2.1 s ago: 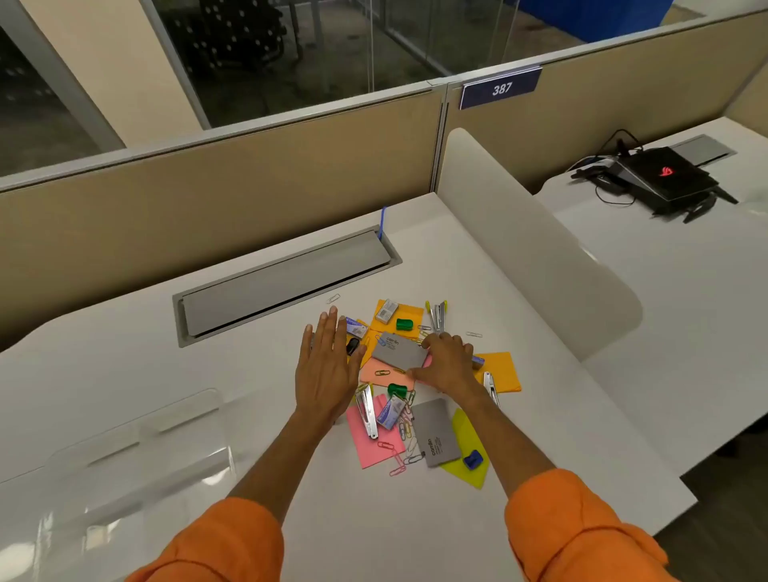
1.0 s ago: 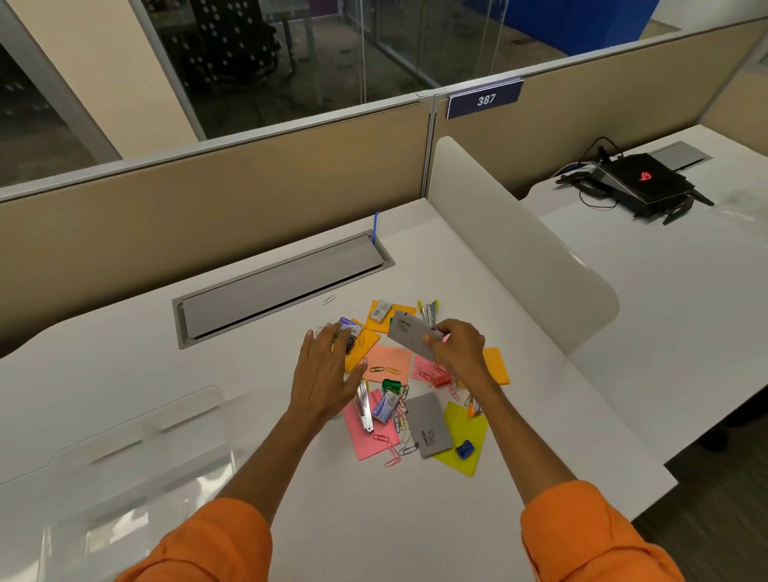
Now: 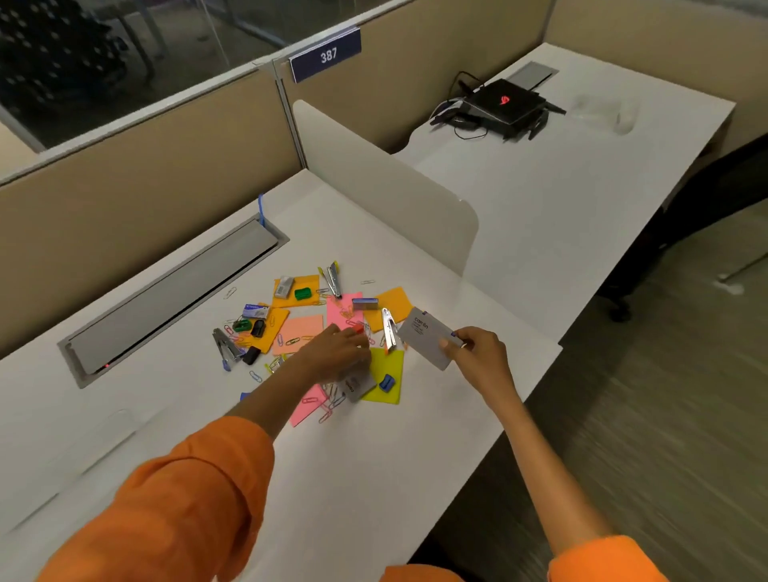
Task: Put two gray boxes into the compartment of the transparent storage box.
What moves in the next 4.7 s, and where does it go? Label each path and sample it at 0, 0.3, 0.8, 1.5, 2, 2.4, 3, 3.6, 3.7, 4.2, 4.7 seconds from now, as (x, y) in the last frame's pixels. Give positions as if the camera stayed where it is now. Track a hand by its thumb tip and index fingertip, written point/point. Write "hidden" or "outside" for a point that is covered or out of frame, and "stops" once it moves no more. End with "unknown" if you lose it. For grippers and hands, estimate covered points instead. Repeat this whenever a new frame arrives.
gray flat box: (428, 337) (437, 348) (400, 338) (163, 436) (55, 546) (62, 540) (88, 568) outside outside outside outside
gray flat box: (356, 380) (356, 381) (331, 365) (79, 528) outside outside outside hidden hidden hidden hidden
left hand: (347, 375)/(369, 354) (345, 374)/(364, 356) (316, 360)/(323, 349) (76, 533)/(77, 508) outside outside outside outside outside outside (102, 511)/(74, 479)
right hand: (448, 342)/(450, 342) (455, 350)/(458, 350) (413, 338)/(416, 340) (177, 417)/(183, 418) (64, 519)/(79, 517) (69, 517)/(85, 511) (84, 552)/(100, 543) outside outside outside/(25, 578) (163, 481)/(165, 432)

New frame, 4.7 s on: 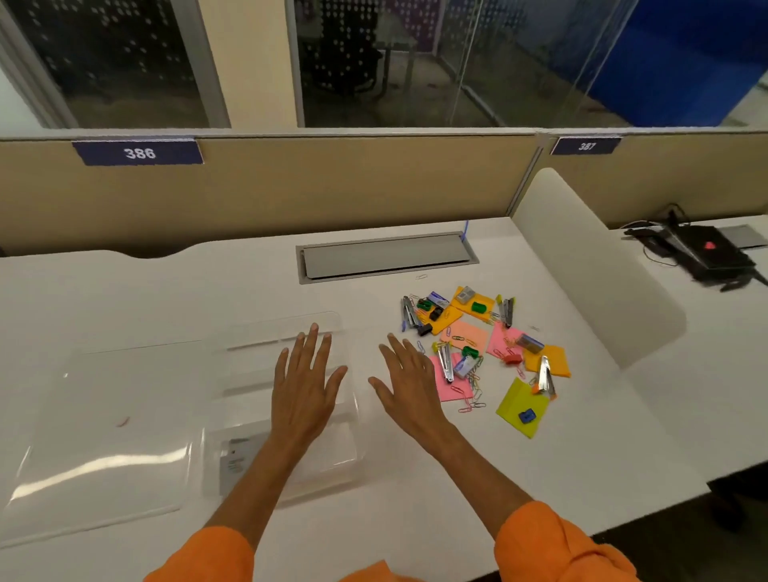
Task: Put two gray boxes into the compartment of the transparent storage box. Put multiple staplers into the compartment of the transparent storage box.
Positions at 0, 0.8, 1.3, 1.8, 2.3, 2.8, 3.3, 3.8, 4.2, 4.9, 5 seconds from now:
silver stapler with yellow tips: (445, 362) (445, 362) (447, 351) (458, 347) (483, 346) (484, 339) (438, 357) (410, 392) (408, 409) (306, 439) (304, 447)
silver stapler with blue tips: (409, 313) (409, 313) (409, 313) (409, 313) (417, 323) (407, 303) (350, 350) (344, 418) (346, 423) (327, 427) (324, 427)
left hand: (342, 367)/(325, 337) (423, 350)/(412, 330) (401, 335)/(396, 332) (410, 306)/(397, 316) (420, 309)/(404, 308) (411, 297)/(403, 303) (359, 357)/(355, 354) (321, 439)/(319, 437) (299, 460)/(309, 456) (245, 424)/(249, 403) (243, 429)/(246, 407)
right hand: (372, 375)/(383, 344) (459, 360)/(470, 353) (442, 349)/(459, 354) (456, 342)/(466, 352) (476, 344)/(485, 353) (477, 344)/(481, 340) (435, 365)/(435, 354) (407, 399)/(409, 387) (403, 416)/(406, 403) (313, 442)/(317, 429) (319, 443)/(321, 436)

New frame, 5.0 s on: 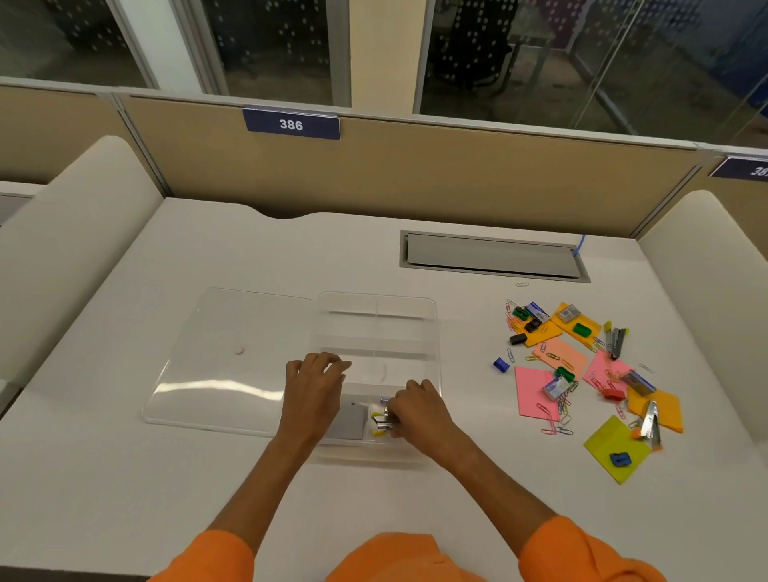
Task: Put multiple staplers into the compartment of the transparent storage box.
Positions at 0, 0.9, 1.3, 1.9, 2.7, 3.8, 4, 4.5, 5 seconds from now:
silver stapler with yellow tips: (384, 419) (400, 429) stops
silver stapler with orange tips: (649, 424) (649, 424) (649, 424) (649, 424) (656, 416) (674, 422) (670, 416) (613, 382) (480, 377)
silver stapler with yellow tips: (616, 341) (616, 341) (616, 341) (616, 341) (616, 341) (612, 349) (619, 343) (570, 339) (436, 364)
left hand: (336, 386)/(343, 368) (385, 372)/(372, 338) (447, 365)/(432, 330) (559, 377)/(543, 340) (586, 359)/(598, 340) (604, 328)/(623, 334) (607, 323)/(627, 327) (556, 340)/(569, 328) (420, 374)/(425, 361)
right hand: (397, 419)/(400, 413) (409, 390)/(422, 357) (467, 375)/(486, 344) (587, 393)/(602, 371) (651, 414)/(672, 427) (678, 418)/(678, 432) (674, 412)/(679, 427) (603, 390)/(620, 395) (480, 394)/(497, 392)

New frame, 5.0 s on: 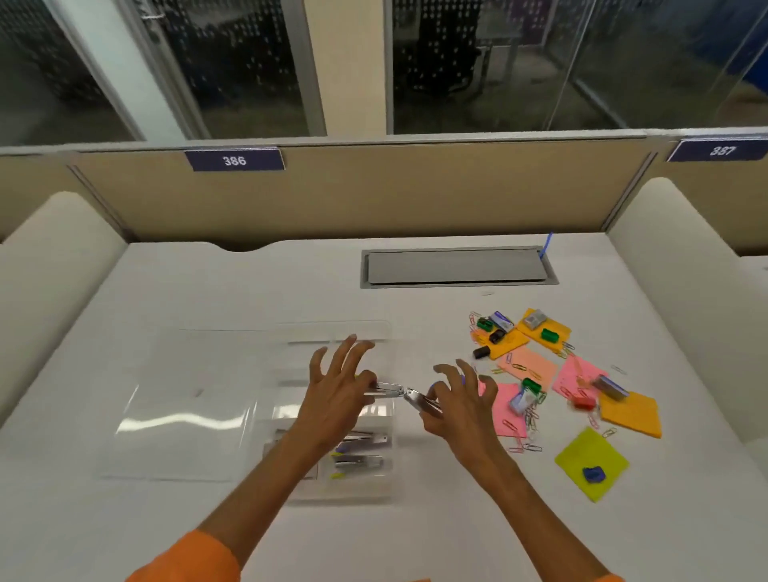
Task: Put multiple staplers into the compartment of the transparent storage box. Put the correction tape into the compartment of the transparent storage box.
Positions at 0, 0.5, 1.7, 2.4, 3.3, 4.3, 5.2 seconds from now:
silver stapler with orange tips: (421, 402) (399, 406) (344, 452) (360, 462) stops
silver stapler with yellow tips: (384, 390) (368, 433) (356, 436) stops
small blue and white pack (correction tape): (523, 401) (523, 401) (523, 401) (523, 401) (523, 401) (519, 389) (482, 347)
small blue and gray pack (correction tape): (611, 386) (611, 386) (611, 386) (611, 386) (611, 386) (608, 387) (568, 328)
left hand: (364, 404)/(367, 390) (329, 442)/(340, 436) (291, 442)/(291, 419) (354, 395)/(338, 356) (502, 401)/(491, 378) (525, 394)/(504, 388) (487, 355)/(479, 341)
right hand: (426, 420)/(441, 416) (401, 413)/(415, 412) (353, 466)/(357, 446) (381, 393)/(397, 356) (536, 420)/(553, 394) (618, 409)/(629, 394) (575, 328)/(571, 318)

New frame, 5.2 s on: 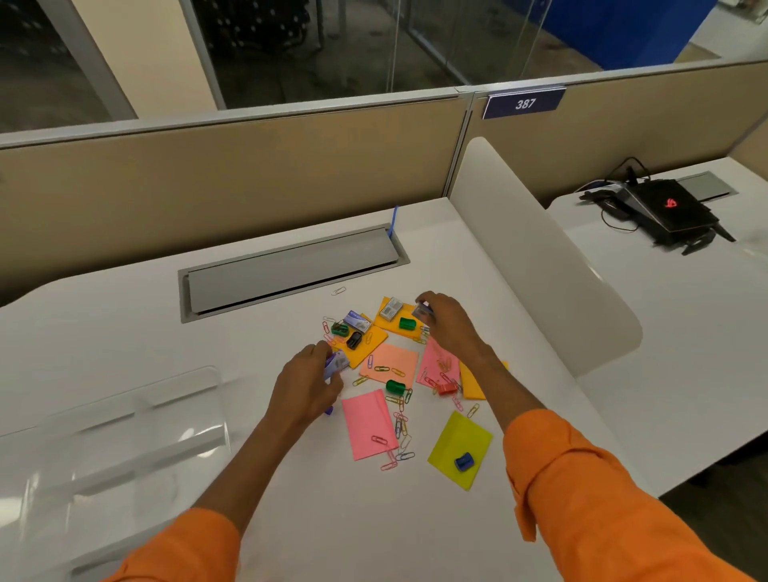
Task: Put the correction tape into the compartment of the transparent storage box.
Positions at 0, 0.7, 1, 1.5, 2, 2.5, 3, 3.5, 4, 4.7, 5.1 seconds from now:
small blue and white pack (correction tape): (336, 364) (334, 325) (339, 318) (362, 320) (363, 320) (308, 357) (120, 478) (78, 513) (84, 504) (82, 514) (76, 521)
small blue and gray pack (correction tape): (424, 313) (391, 308) (392, 312) (411, 305) (420, 320) (369, 347) (207, 450) (111, 500) (115, 493) (119, 497) (117, 512)
small blue and white pack (correction tape): (356, 320) (356, 320) (358, 321) (363, 325) (362, 325) (310, 360) (123, 482) (76, 520) (69, 531) hidden hidden
small gray and white pack (correction tape): (390, 308) (387, 312) (389, 315) (405, 306) (415, 319) (361, 347) (191, 460) (88, 515) (89, 511) (91, 518) (90, 533)
left hand: (341, 375)/(330, 360) (335, 330)/(330, 315) (335, 316)/(337, 306) (358, 317)/(364, 308) (357, 323)/(368, 309) (303, 368)/(308, 338) (120, 491)/(118, 449) (65, 528)/(62, 489) (62, 519)/(59, 478) (61, 528)/(55, 478) (50, 539)/(40, 472)
right hand: (426, 317)/(422, 305) (401, 305)/(386, 297) (405, 309)/(390, 300) (419, 310)/(413, 297) (420, 326)/(424, 309) (355, 361)/(361, 342) (192, 472)/(202, 448) (86, 529)/(99, 499) (89, 520)/(103, 487) (97, 525)/(98, 474) (97, 516)/(97, 456)

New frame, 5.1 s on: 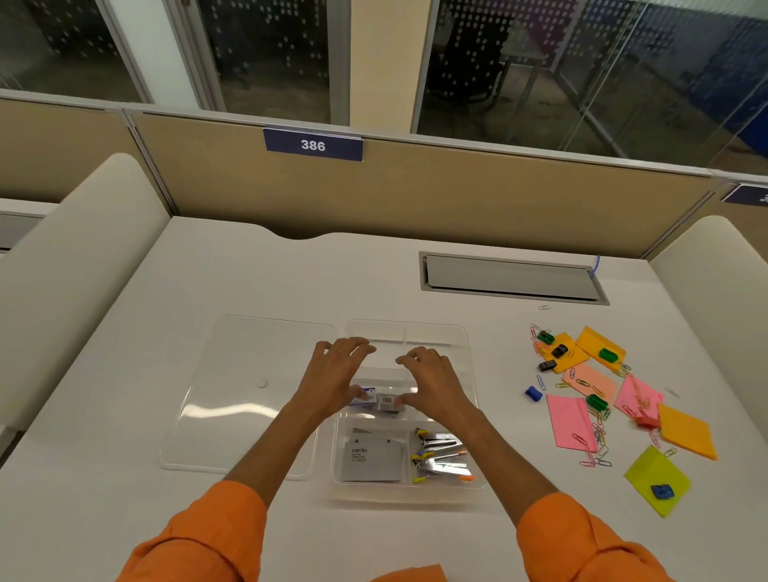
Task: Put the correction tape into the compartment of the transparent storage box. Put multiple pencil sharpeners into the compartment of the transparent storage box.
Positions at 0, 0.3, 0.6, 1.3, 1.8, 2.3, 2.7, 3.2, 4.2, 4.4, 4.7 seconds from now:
blue pencil sharpener: (533, 392) (533, 392) (533, 392) (533, 392) (537, 394) (526, 361) (532, 363) (537, 361) (548, 357) (543, 358) hidden
green pencil sharpener: (596, 402) (596, 402) (596, 402) (596, 402) (597, 403) (623, 390) (676, 412) (676, 423) (662, 395) hidden hidden
black pencil sharpener: (546, 365) (546, 365) (546, 365) (546, 365) (546, 365) (546, 365) (546, 365) (547, 366) (552, 348) (546, 351) hidden
red pencil sharpener: (647, 421) (647, 421) (647, 421) (647, 421) (647, 421) (647, 421) (647, 421) (647, 421) (654, 382) (652, 385) hidden
left hand: (365, 398)/(370, 351) (408, 393)/(412, 348) (474, 396)/(478, 355) (535, 398)/(554, 386) (540, 396)/(544, 391) (532, 364)/(539, 357) (530, 354)/(543, 357) (561, 370)/(552, 363) (563, 328)/(566, 341) (568, 329)/(563, 340) (571, 337)/(560, 339)
right hand: (396, 396)/(399, 356) (438, 390)/(445, 353) (511, 400)/(518, 369) (619, 409)/(619, 393) (597, 404)/(596, 392) (625, 391)/(624, 378) (680, 396)/(673, 397) (661, 431)/(654, 412) (658, 365)/(649, 370) (648, 360)/(644, 368) (637, 354)/(637, 356)

